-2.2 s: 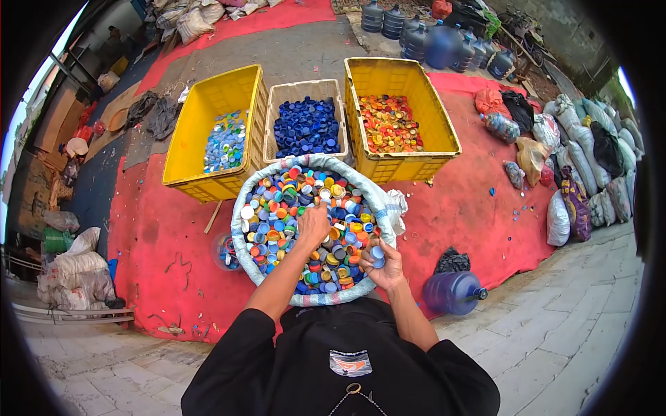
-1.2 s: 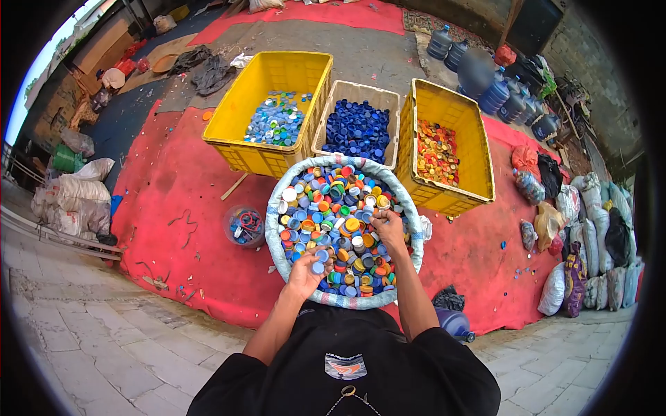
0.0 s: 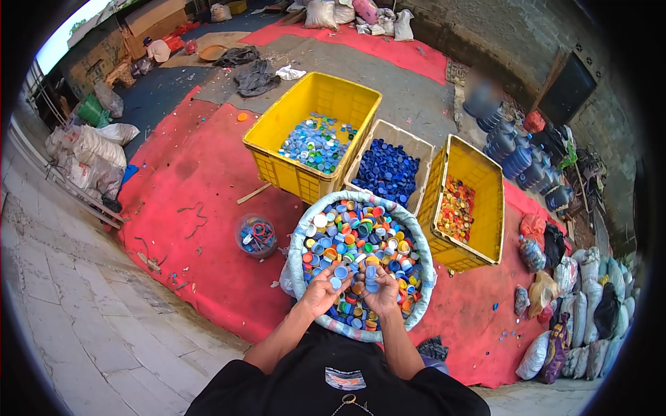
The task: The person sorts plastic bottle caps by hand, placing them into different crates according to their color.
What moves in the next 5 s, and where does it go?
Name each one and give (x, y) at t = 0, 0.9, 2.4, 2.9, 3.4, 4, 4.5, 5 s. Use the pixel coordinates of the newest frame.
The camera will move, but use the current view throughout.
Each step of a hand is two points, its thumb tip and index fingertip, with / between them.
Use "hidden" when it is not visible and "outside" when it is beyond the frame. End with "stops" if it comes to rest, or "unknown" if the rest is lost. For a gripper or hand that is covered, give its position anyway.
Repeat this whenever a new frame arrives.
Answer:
bunch of light blue bottle caps: hidden hidden (327, 258) (306, 276) (310, 279) hidden hidden hidden
bunch of light blue bottle caps: hidden hidden hidden hidden (346, 271) (385, 302) (390, 315) (389, 314)
left hand: (336, 290)/(343, 265) (302, 182)/(305, 181) (332, 261)/(322, 247) (304, 266)/(313, 262) (313, 277)/(313, 277) (350, 275)/(345, 271) (357, 269)/(351, 259) (362, 267)/(352, 254)
right hand: (379, 278)/(370, 262) (339, 203)/(345, 193) (382, 299)/(384, 289) (347, 281)/(351, 267) (344, 275)/(350, 263) (395, 288)/(390, 286) (397, 305)/(393, 298) (397, 305)/(393, 297)

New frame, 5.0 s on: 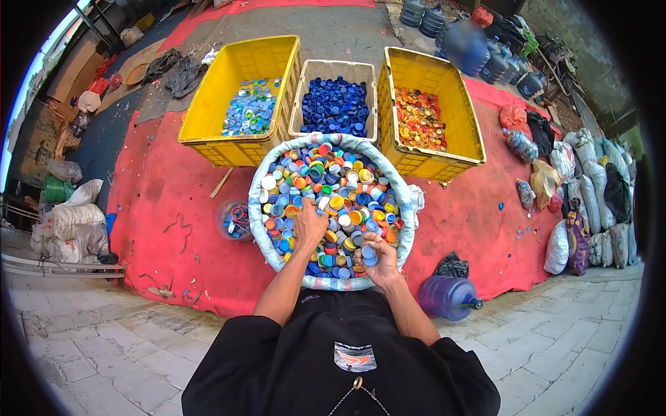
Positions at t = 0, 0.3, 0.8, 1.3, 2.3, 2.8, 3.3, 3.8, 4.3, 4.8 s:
bunch of light blue bottle caps: (368, 255) (362, 253) (307, 221) hidden hidden hidden hidden hidden hidden hidden
bunch of dark blue bottle caps: hidden hidden hidden hidden hidden hidden hidden (376, 246) (405, 254) (409, 257)
left hand: (327, 213)/(311, 203) (315, 215)/(318, 214) (262, 208)/(271, 204) (183, 119)/(218, 126) (325, 239)/(317, 218) (324, 229)/(317, 221) (310, 233)/(311, 220) (311, 236)/(318, 222) (370, 253)/(366, 239) (377, 247)/(369, 238)
right hand: (372, 242)/(367, 235) (364, 239)/(359, 234) (317, 221)/(302, 205) (249, 114)/(246, 112) (381, 249)/(385, 232) (381, 258)/(383, 242) (372, 266)/(372, 236) (373, 254)/(382, 226) (418, 248)/(403, 238) (421, 245)/(410, 247)

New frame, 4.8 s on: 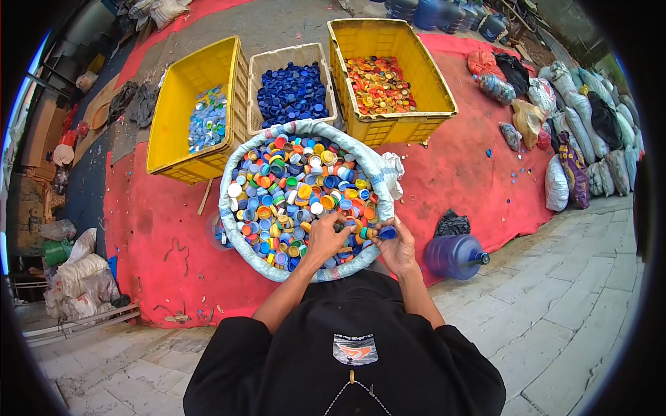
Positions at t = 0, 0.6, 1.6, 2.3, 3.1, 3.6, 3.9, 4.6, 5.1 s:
bunch of dark blue bottle caps: hidden (299, 239) (302, 216) hidden hidden hidden hidden hidden hidden
bunch of dark blue bottle caps: (387, 233) hidden (345, 212) hidden hidden hidden hidden hidden hidden
bunch of green bottle caps: hidden hidden hidden hidden hidden (289, 182) (292, 184) (347, 223) (336, 229)
left hand: (353, 229)/(343, 221) (295, 225)/(302, 220) (299, 226)/(302, 198) (248, 88)/(253, 88) (266, 227)/(271, 231) (265, 243)/(268, 245) (269, 234)/(270, 236) (283, 198)/(265, 197) (286, 211)/(271, 201)
right hand: (398, 218)/(387, 223) (360, 240)/(352, 226) (355, 203)/(341, 195) (287, 88)/(291, 82) (318, 204)/(320, 195) (288, 190)/(288, 170) (288, 191)/(289, 171) (349, 212)/(344, 212) (334, 218)/(332, 217)

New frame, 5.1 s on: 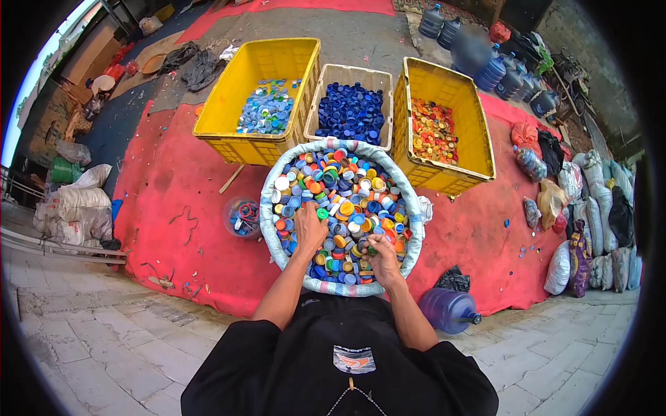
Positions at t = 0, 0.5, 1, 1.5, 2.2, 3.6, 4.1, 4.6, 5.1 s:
bunch of green bottle caps: (371, 251) (364, 249) hidden hidden hidden (356, 248) (353, 248) (318, 227) hidden
bunch of green and white bottle caps: (322, 213) (316, 211) (293, 231) (281, 236) (287, 234) hidden (294, 193) (272, 214) hidden
left hand: (326, 220)/(316, 206) (319, 212)/(317, 207) (282, 223)/(298, 220) (272, 231)/(284, 223) (284, 220)/(292, 219) (306, 190)/(298, 175) (305, 189)/(300, 180) (262, 204)/(274, 199) (212, 92)/(226, 94)
right hand: (373, 240)/(371, 239) (364, 237)/(361, 236) (321, 203)/(329, 195) (313, 200)/(323, 193) (316, 203)/(327, 198) (369, 249)/(356, 237) (365, 249)/(353, 236) (324, 242)/(313, 216) (254, 105)/(260, 93)

